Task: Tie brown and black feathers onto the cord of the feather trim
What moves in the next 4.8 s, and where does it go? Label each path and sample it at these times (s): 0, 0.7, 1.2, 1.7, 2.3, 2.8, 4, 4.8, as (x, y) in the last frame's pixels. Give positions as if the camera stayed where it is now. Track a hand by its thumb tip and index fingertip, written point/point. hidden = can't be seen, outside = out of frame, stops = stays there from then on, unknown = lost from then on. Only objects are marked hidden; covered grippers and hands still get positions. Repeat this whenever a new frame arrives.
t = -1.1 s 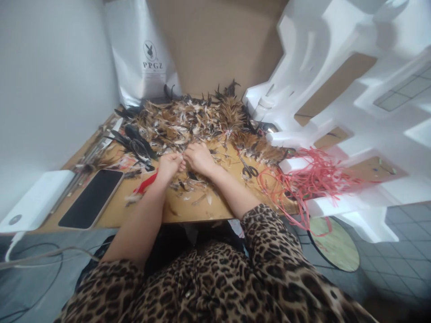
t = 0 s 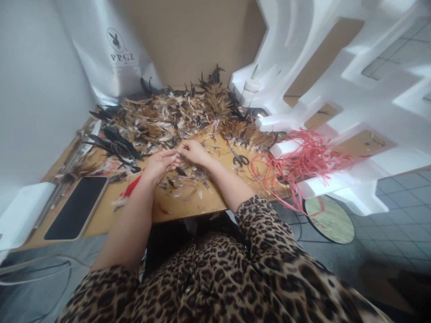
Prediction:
left hand: (177, 158)/(177, 153) (177, 157)/(175, 155) (172, 156)/(172, 157) (170, 151)/(169, 154) (177, 157)/(175, 155) (178, 159)/(175, 157) (177, 161)/(173, 158) (173, 160)/(174, 157)
right hand: (179, 150)/(179, 153) (173, 149)/(176, 150) (175, 154)/(176, 154) (175, 151)/(177, 151) (178, 153)/(181, 154) (176, 149)/(176, 152) (178, 155)/(173, 154) (176, 160)/(175, 161)

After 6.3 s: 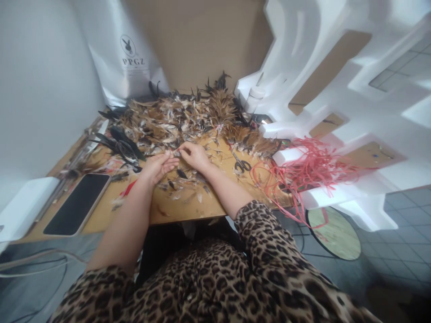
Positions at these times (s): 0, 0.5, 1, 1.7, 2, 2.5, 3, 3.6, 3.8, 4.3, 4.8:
small bunch of brown and black feathers: (176, 151) (168, 144) (174, 144) (174, 144) (173, 144) (171, 142) (168, 141) stops
right hand: (181, 151)/(179, 152) (177, 156)/(173, 156) (176, 153)/(176, 153) stops

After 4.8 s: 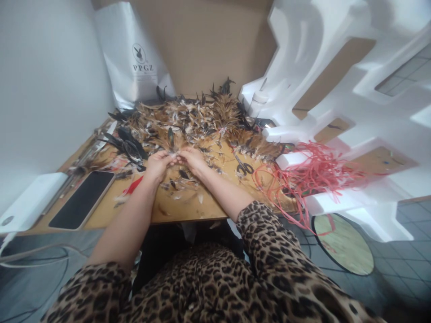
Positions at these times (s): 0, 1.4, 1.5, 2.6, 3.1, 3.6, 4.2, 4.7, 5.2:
small bunch of brown and black feathers: (171, 143) (173, 142) (173, 142) (239, 139) (241, 139) (238, 139) hidden hidden hidden
left hand: (178, 156)/(174, 156) (178, 157)/(175, 156) (179, 156)/(176, 155) (178, 156)/(177, 154) (178, 155)/(177, 154) (177, 155)/(176, 154) (162, 148)/(163, 148) (165, 148)/(166, 149) (169, 151)/(169, 149)
right hand: (177, 152)/(180, 154) (172, 148)/(179, 153) (173, 148)/(179, 153) (247, 147)/(247, 144) (250, 140)/(252, 133) (243, 141)/(241, 139) (191, 142)/(189, 141) (175, 146)/(176, 147) (175, 145)/(176, 147)

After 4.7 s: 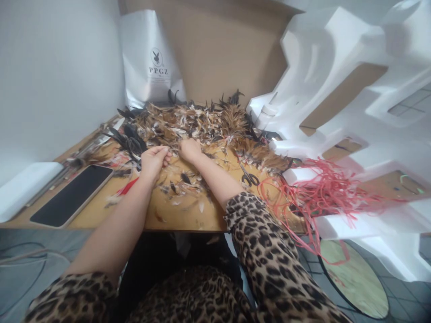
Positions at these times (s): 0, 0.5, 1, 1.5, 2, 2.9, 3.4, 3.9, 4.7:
left hand: (169, 149)/(170, 150) (174, 152)/(173, 150) (174, 151)/(175, 154) (173, 154)/(174, 153) (174, 155)/(173, 152) (172, 154)/(170, 151) (174, 155)/(173, 151) (175, 158)/(177, 153) (178, 157)/(177, 154)
right hand: (180, 148)/(180, 149) (180, 147)/(181, 149) (175, 148)/(176, 148) (174, 152)/(172, 152) (177, 150)/(174, 150) (185, 142)/(184, 135) (174, 146)/(177, 146) (175, 150)/(177, 149) (174, 150)/(181, 152)

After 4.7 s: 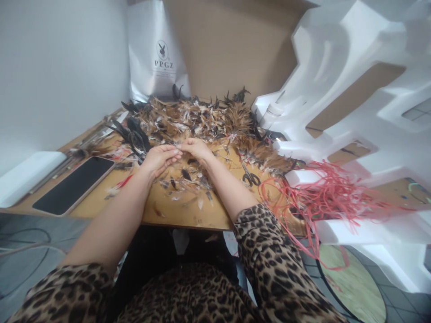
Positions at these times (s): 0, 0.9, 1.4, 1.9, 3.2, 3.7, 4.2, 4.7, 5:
small bunch of tan and brown feathers: (178, 145) (177, 141) (175, 140) (175, 140) (160, 133) (169, 136) (167, 134) (170, 136) (167, 134)
left hand: (179, 152)/(179, 150) (177, 150)/(175, 148) (177, 146)/(174, 145) (178, 145)/(175, 146) (165, 141)/(162, 140) (171, 146)/(170, 144) (169, 143)/(168, 141) (172, 143)/(170, 142) (168, 143)/(167, 140)
right hand: (175, 146)/(182, 148) (182, 138)/(184, 139) (208, 109)/(217, 106) (190, 124)/(194, 119) (195, 145)/(196, 144) (193, 144)/(193, 142) (198, 146)/(193, 145) (190, 146)/(187, 145) (179, 144)/(181, 142)

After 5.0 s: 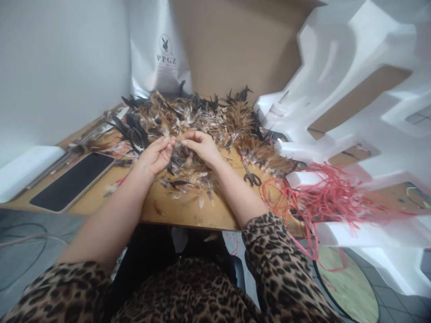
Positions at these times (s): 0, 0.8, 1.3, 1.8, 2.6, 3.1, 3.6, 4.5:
small bunch of tan and brown feathers: (168, 132) (180, 140) (182, 137) (178, 137) (177, 137) (183, 139) (183, 142) (172, 135)
left hand: (169, 140)/(168, 138) (181, 146)/(181, 146) (184, 150)/(183, 147) (180, 146)/(179, 146) (179, 145)/(178, 145) (185, 151)/(185, 151) (185, 154)/(185, 153) (175, 143)/(173, 143)
right hand: (181, 142)/(182, 140) (183, 141)/(187, 145) (181, 142)/(184, 146) (191, 151)/(188, 151) (193, 142)/(196, 145) (190, 150)/(192, 150) (189, 141)/(196, 144) (184, 151)/(188, 150)

